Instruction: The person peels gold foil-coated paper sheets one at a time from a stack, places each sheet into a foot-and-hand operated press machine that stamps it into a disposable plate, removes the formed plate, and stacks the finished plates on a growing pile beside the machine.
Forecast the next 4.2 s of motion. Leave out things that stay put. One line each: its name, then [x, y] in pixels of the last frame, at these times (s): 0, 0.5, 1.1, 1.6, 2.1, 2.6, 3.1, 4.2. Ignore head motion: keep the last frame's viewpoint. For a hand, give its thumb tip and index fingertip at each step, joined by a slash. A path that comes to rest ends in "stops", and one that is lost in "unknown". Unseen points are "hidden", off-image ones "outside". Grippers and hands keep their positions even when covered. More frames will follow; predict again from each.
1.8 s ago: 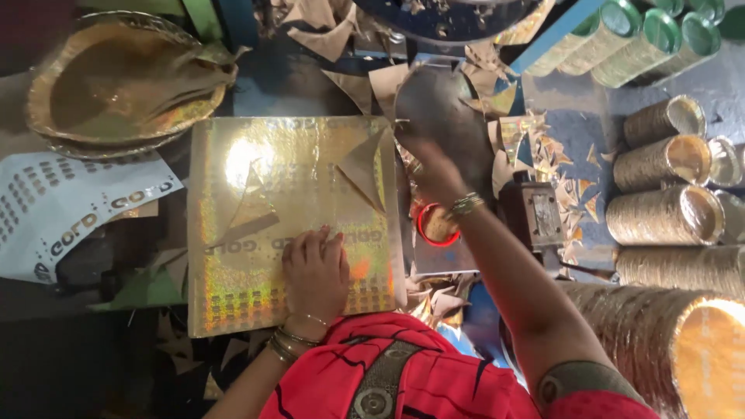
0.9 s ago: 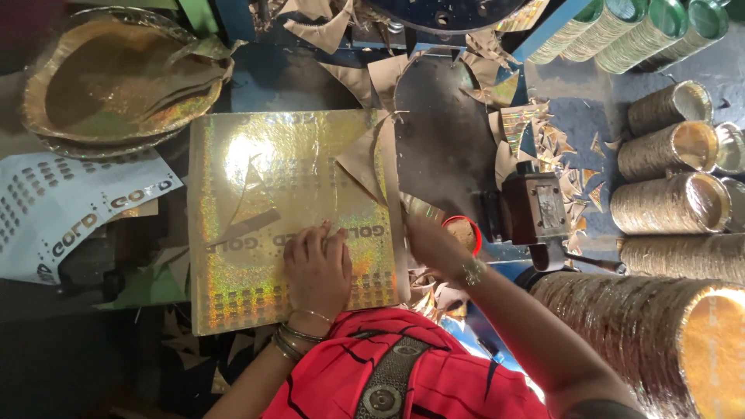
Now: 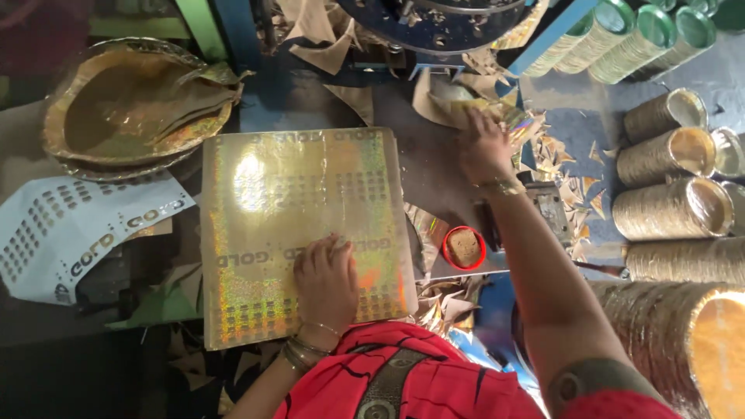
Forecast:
gold foil paper sheets (first bunch): [305, 235] [305, 235] [315, 234] [312, 237] [316, 238] [314, 235] [313, 237] [322, 213]
press control lever: [605, 270] [605, 270] [605, 270] [605, 270] [605, 270] [605, 270] [605, 270] [605, 249]
left hand: [352, 264]/[347, 245] [327, 149]/[323, 130] [299, 147]/[304, 125] [298, 148]/[301, 146] [304, 146]/[302, 145] [302, 144]/[302, 149] [299, 150]/[299, 146] [306, 146]/[305, 134]
right hand: [451, 152]/[454, 130] [461, 269]/[471, 238] [370, 185]/[370, 155] [385, 160]/[386, 142] [379, 177]/[382, 167] [378, 175]/[374, 163] [384, 167]/[380, 156] [598, 251]/[596, 234]

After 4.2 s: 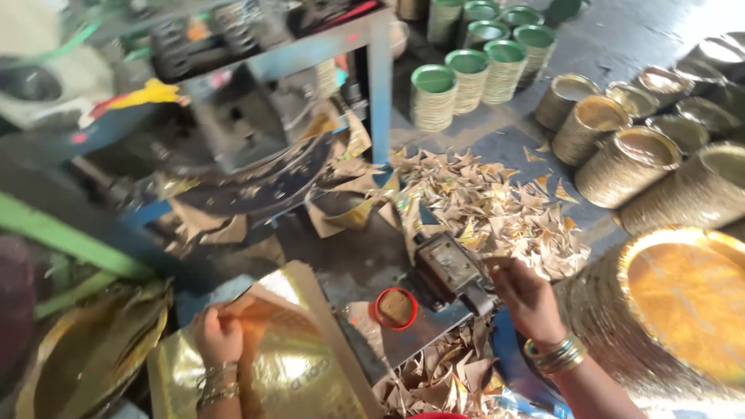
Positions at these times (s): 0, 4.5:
gold foil paper sheets (first bunch): [274, 367] outside
press control lever: [498, 277] [484, 293]
left hand: [230, 318]/[224, 309] outside
right hand: [498, 280]/[490, 266] [372, 344]/[360, 340]

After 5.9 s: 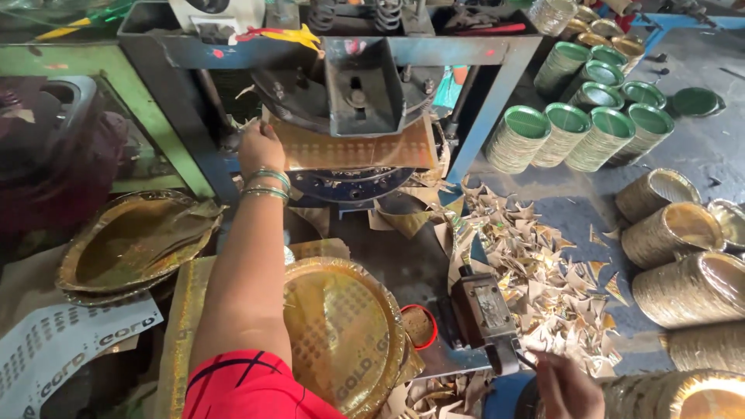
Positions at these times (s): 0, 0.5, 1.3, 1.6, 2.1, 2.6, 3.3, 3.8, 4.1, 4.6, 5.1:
round gold foil plate: [332, 338] [332, 338] [330, 362] [436, 375] outside outside outside outside stops
press control lever: [530, 361] [540, 376] hidden hidden hidden hidden hidden hidden [521, 381] stops
curved shiny foil offcut: hidden hidden hidden hidden hidden hidden hidden [373, 336] [373, 336] [373, 336] outside
left hand: [267, 123]/[266, 126] [236, 197]/[231, 193] [306, 303]/[302, 292] [363, 351]/[362, 340] outside outside outside [303, 282]/[300, 268] [257, 270]/[247, 253] [262, 271]/[251, 247] [251, 276]/[242, 252]
right hand: [546, 364]/[538, 355] [554, 388]/[547, 380] [506, 355]/[520, 328] [556, 403]/[579, 381] outside outside outside outside/[527, 417] outside/[265, 377] [354, 381]/[361, 357] outside

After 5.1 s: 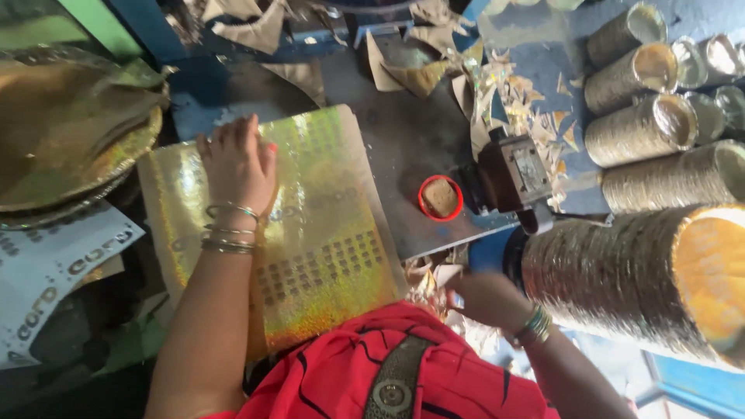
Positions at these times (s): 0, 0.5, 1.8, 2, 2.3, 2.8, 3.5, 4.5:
gold foil paper sheets (second bunch): [277, 233] [277, 233] [293, 239] [294, 246] [291, 240] [287, 242] [290, 242] [281, 176]
left hand: [272, 145]/[254, 113] [245, 153]/[248, 116] [241, 158]/[238, 143] [248, 152]/[245, 158] [245, 152]/[242, 151] [241, 155]/[237, 147] [249, 151]/[248, 156] [244, 137]/[239, 123]
right hand: [446, 297]/[439, 277] [408, 190]/[414, 183] [343, 153]/[335, 130] [341, 173]/[334, 154] [343, 154]/[342, 137] [340, 174]/[331, 159] [343, 174]/[341, 160] [577, 233]/[571, 219]

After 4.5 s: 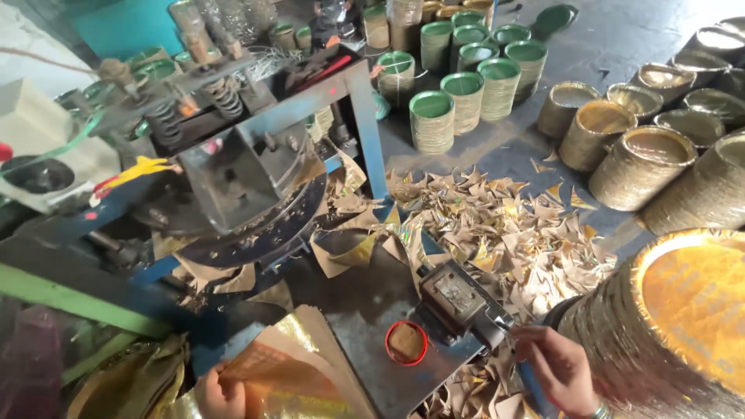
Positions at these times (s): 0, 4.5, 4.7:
gold foil paper sheets (second bunch): [279, 390] outside [278, 416]
right hand: [529, 351]/[516, 338] outside [368, 365]/[364, 358]

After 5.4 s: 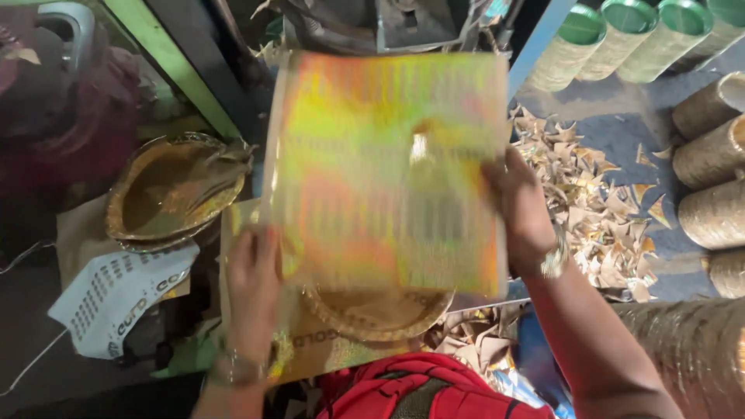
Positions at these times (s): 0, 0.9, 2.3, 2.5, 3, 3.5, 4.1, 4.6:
gold foil paper sheets (second bunch): [388, 175] [382, 66] [440, 61] hidden hidden hidden hidden hidden
round gold foil plate: [375, 303] [375, 303] [502, 270] [585, 212] outside outside outside outside
left hand: [271, 235]/[278, 237] [286, 55]/[279, 56] [475, 269]/[495, 253] [419, 244]/[407, 198] [604, 344]/[600, 353] [699, 387]/[705, 363] [697, 362]/[695, 332] outside/[714, 380]
right hand: [494, 168]/[479, 150] [593, 309]/[590, 298] [518, 262]/[533, 211] [729, 243]/[721, 224] outside outside outside outside

